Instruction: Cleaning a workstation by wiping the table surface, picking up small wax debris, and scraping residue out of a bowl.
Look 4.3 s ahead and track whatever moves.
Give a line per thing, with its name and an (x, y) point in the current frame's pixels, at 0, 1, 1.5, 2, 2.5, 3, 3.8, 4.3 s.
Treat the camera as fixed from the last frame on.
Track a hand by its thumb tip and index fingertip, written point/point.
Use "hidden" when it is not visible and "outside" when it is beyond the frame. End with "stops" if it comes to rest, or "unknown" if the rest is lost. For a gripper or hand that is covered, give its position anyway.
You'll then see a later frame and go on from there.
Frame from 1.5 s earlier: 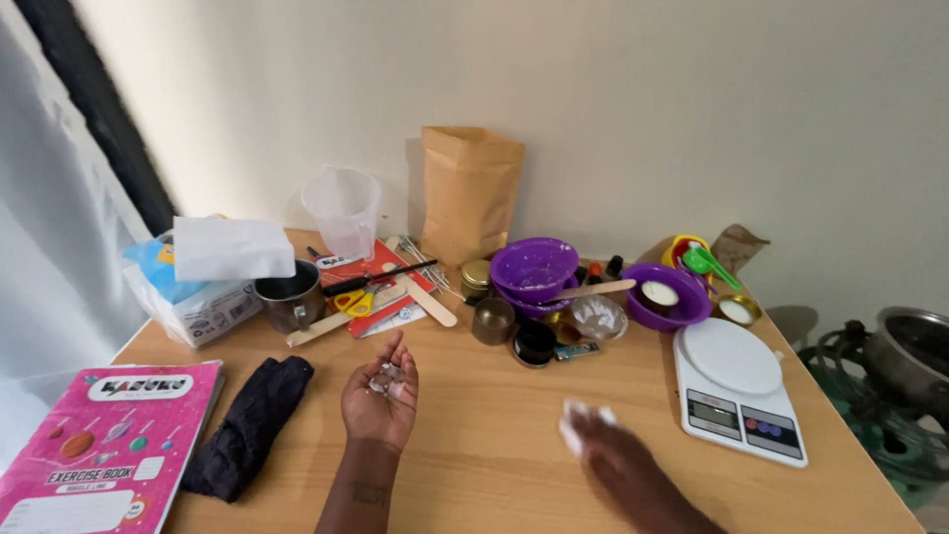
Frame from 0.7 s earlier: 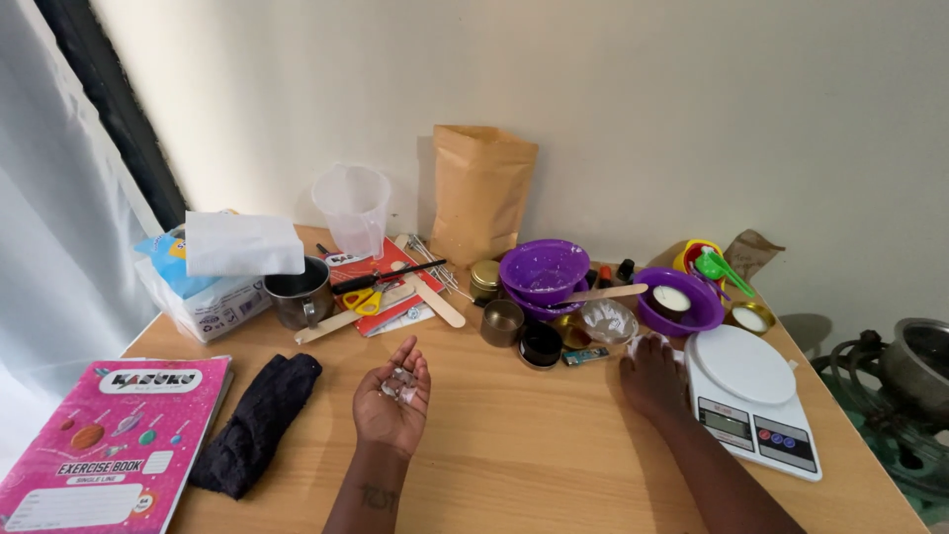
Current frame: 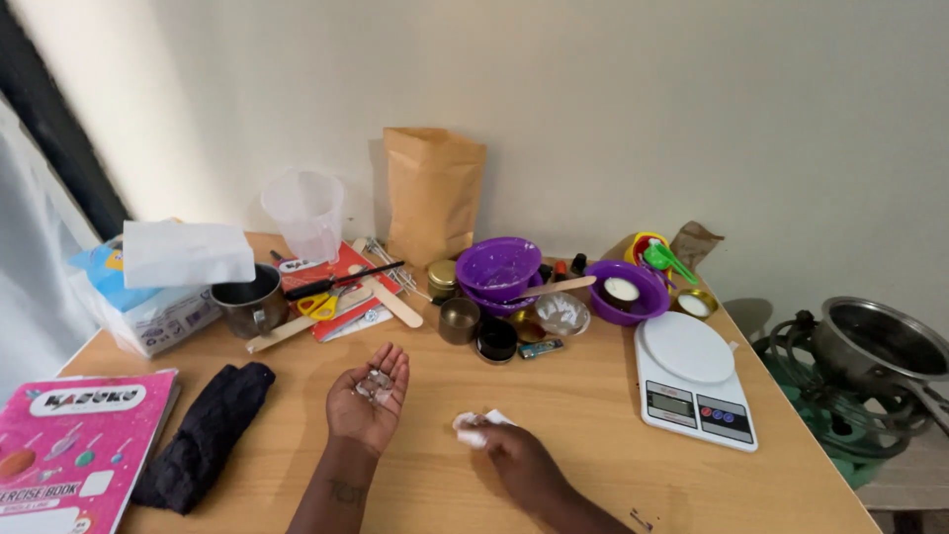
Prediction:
white tissue wipe: (479, 427) (481, 391) (475, 408) (482, 429) (490, 452) (501, 414) (507, 404) (473, 388)
left hand: (369, 368)/(388, 347) (465, 378)/(482, 358) (439, 378)/(464, 352) (474, 391)/(460, 350) (483, 388)/(463, 348) (493, 399)/(483, 370) (496, 411)/(497, 424) (480, 393)/(467, 390)

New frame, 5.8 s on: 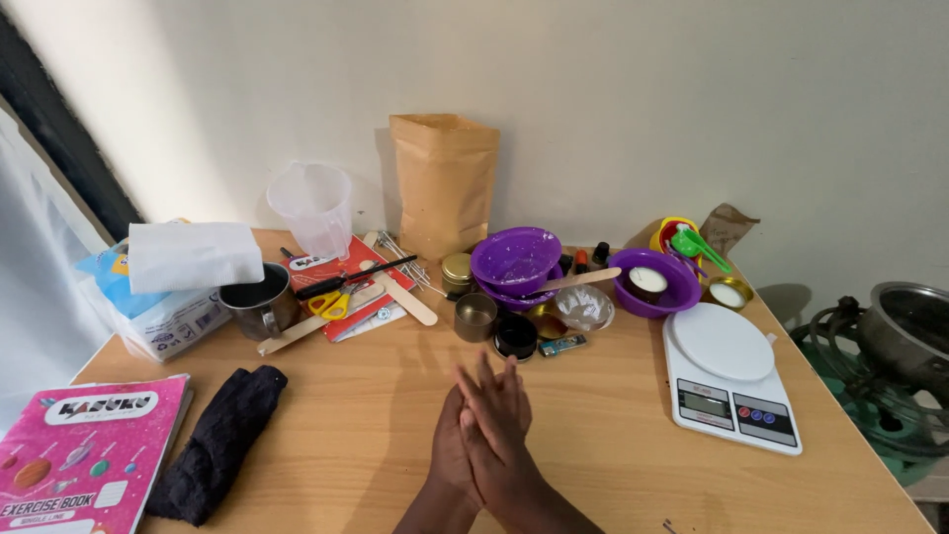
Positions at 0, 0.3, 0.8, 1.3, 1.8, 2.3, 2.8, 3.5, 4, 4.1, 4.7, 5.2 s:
white tissue wipe: hidden hidden hidden (466, 403) (494, 376) (214, 340) (221, 340) (223, 360) stops
left hand: (470, 380)/(500, 381) (476, 378)/(497, 376) (404, 373)/(448, 387) (397, 372)/(448, 347) (494, 381)/(490, 359) (226, 344)/(214, 335) (217, 339)/(214, 332) (557, 383)/(543, 339) (457, 355)/(490, 387) (435, 362)/(455, 394) (442, 363)/(455, 408) (436, 362)/(451, 402)
right hand: (467, 421)/(461, 367) (484, 428)/(508, 356) (492, 418)/(489, 376) (464, 416)/(464, 390) (505, 384)/(504, 366) (491, 411)/(497, 373) (494, 410)/(485, 393) (550, 433)/(502, 413) (565, 358)/(547, 345) (562, 343)/(550, 339) (551, 258)/(539, 279) (558, 265)/(547, 273)

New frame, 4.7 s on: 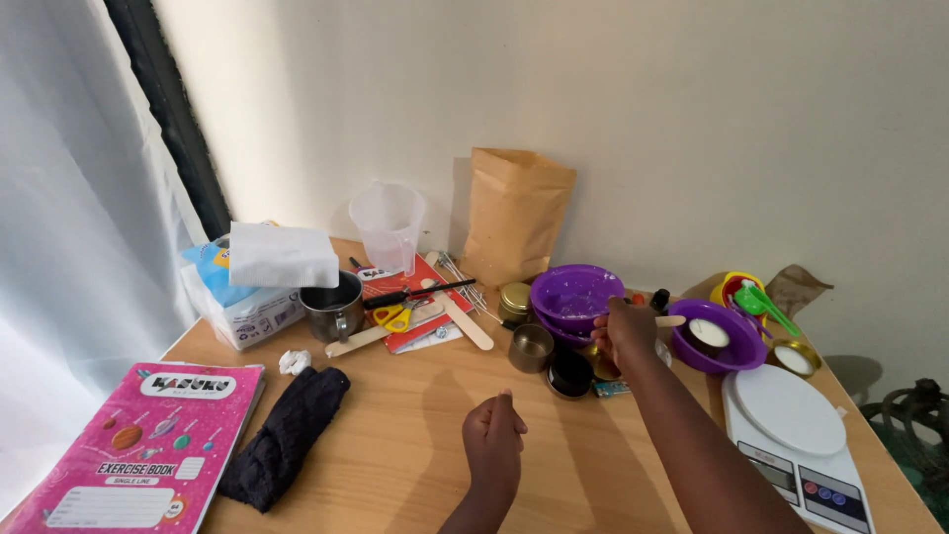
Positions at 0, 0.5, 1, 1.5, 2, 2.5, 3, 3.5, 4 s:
purple bowl with wax residue: (577, 294) (580, 292) (585, 285) (578, 293) (587, 283) (528, 314) (512, 300) (466, 320) (442, 299)
purple bowl with wax residue: (569, 331) (569, 331) (569, 331) (569, 331) (569, 331) (569, 331) (569, 331) (584, 303) (584, 339)
wooden craft stick: (664, 322) (664, 322) (664, 322) (664, 322) (664, 322) (664, 322) (664, 322) (641, 307) (678, 346)
left hand: (505, 392)/(515, 438) (498, 389)/(511, 432) (494, 388)/(510, 431) (494, 389)/(509, 430) (534, 371)/(544, 371) (499, 328)/(506, 329) (485, 324)/(490, 321) (442, 349)/(442, 348) (406, 341)/(418, 323)
right hand: (614, 300)/(599, 319) (618, 307)/(606, 314) (626, 308)/(621, 306) (613, 314)/(602, 316) (628, 306)/(621, 305) (580, 324)/(574, 332) (593, 340)/(589, 348) (604, 328)/(602, 331) (621, 378)/(621, 390)

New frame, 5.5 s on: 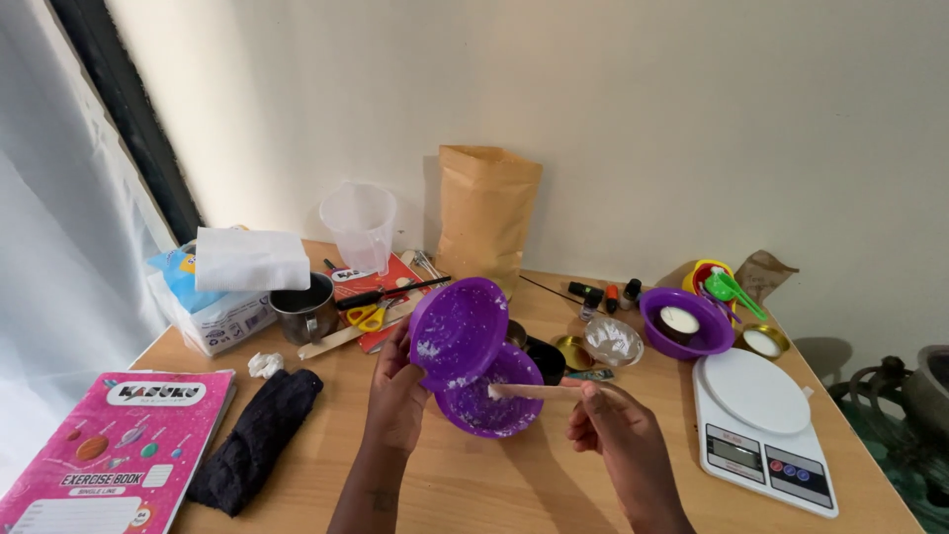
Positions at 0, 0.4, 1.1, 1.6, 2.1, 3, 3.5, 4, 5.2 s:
purple bowl with wax residue: (458, 332) (474, 332) (492, 344) (482, 334) (485, 339) (476, 333) (477, 331) (496, 343) (478, 328)
wooden craft stick: (543, 392) (532, 364) (562, 386) (585, 360) (593, 349) (574, 374) (582, 372) (605, 377) (597, 379)
left hand: (429, 365)/(415, 316) (440, 360)/(433, 321) (454, 373)/(446, 323) (447, 367)/(440, 318) (441, 362)/(439, 327) (432, 357)/(437, 331) (430, 357)/(437, 330) (453, 370)/(450, 325) (450, 362)/(434, 317)
right hand: (587, 388)/(563, 385) (567, 385)/(548, 380) (532, 431)/(524, 429) (608, 378)/(579, 374) (598, 377)/(579, 365) (548, 420)/(534, 408) (539, 415)/(531, 418) (546, 418)/(535, 422) (531, 446)/(509, 420)

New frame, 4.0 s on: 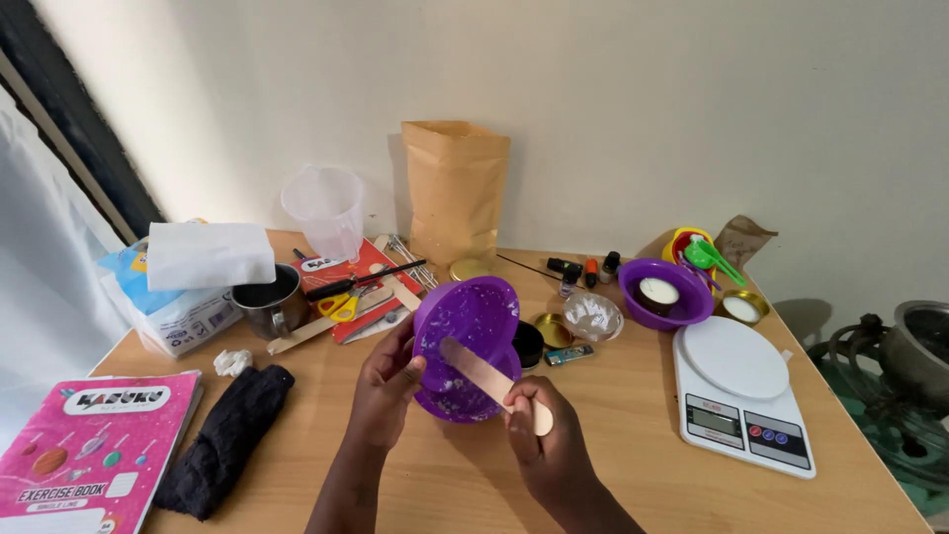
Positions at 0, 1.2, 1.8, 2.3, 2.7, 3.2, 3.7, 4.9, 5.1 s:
purple bowl with wax residue: (467, 328) (447, 313) (469, 337) (466, 335) (466, 335) (472, 337) (454, 324) (426, 311) (424, 311)
wooden craft stick: (495, 384) (475, 396) (518, 356) (540, 336) (523, 344) (506, 385) (492, 407) (467, 430) (485, 405)
left hand: (422, 359)/(420, 312) (418, 351)/(403, 305) (428, 354)/(430, 319) (420, 359)/(417, 315) (427, 363)/(422, 314) (436, 369)/(422, 317) (417, 352)/(410, 309) (382, 334)/(392, 320) (381, 333)/(389, 320)
right hand: (519, 403)/(509, 407) (502, 433)/(479, 408) (533, 392)/(535, 386) (596, 355)/(571, 350) (574, 361)/(555, 363) (525, 414)/(526, 407) (518, 434)/(515, 430) (496, 486)/(495, 492) (506, 455)/(496, 457)

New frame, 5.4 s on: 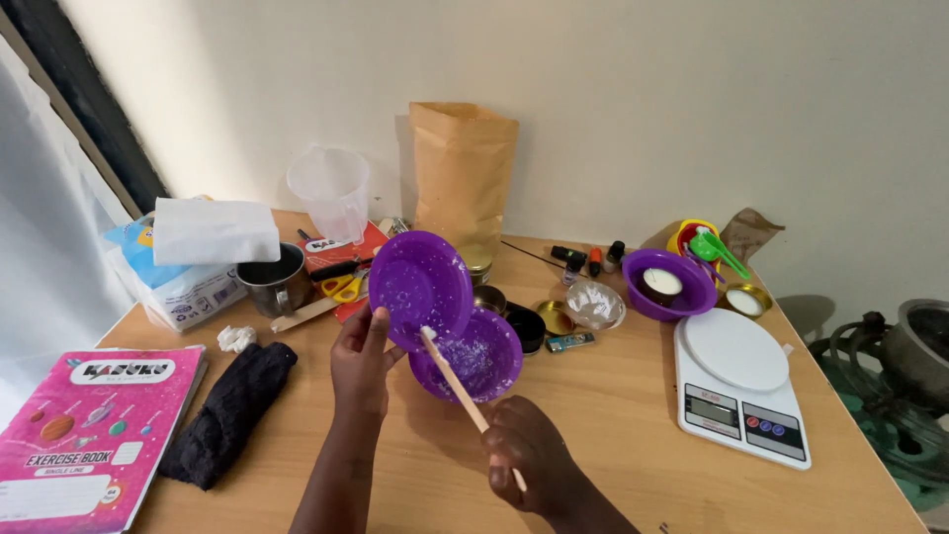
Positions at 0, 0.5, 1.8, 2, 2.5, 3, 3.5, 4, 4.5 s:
purple bowl with wax residue: (421, 291) (404, 290) (460, 303) (463, 303) (475, 310) (478, 315) (480, 317) (475, 316) (478, 323)
wooden craft stick: (470, 405) (462, 411) (480, 383) (495, 373) (507, 350) (530, 341) (514, 367) (509, 361) (510, 372)
left hand: (381, 311)/(382, 299) (361, 308)/(374, 304) (415, 339)/(413, 292) (420, 340)/(414, 292) (430, 351)/(428, 293) (435, 352)/(431, 294) (436, 349)/(435, 297) (431, 347)/(428, 297) (425, 346)/(435, 304)
right hand: (493, 463)/(490, 457) (486, 471)/(485, 466) (492, 428)/(489, 425) (521, 422)/(513, 413) (539, 379)/(534, 379) (563, 371)/(550, 360) (534, 380)/(517, 375) (533, 377)/(516, 369) (537, 391)/(522, 386)

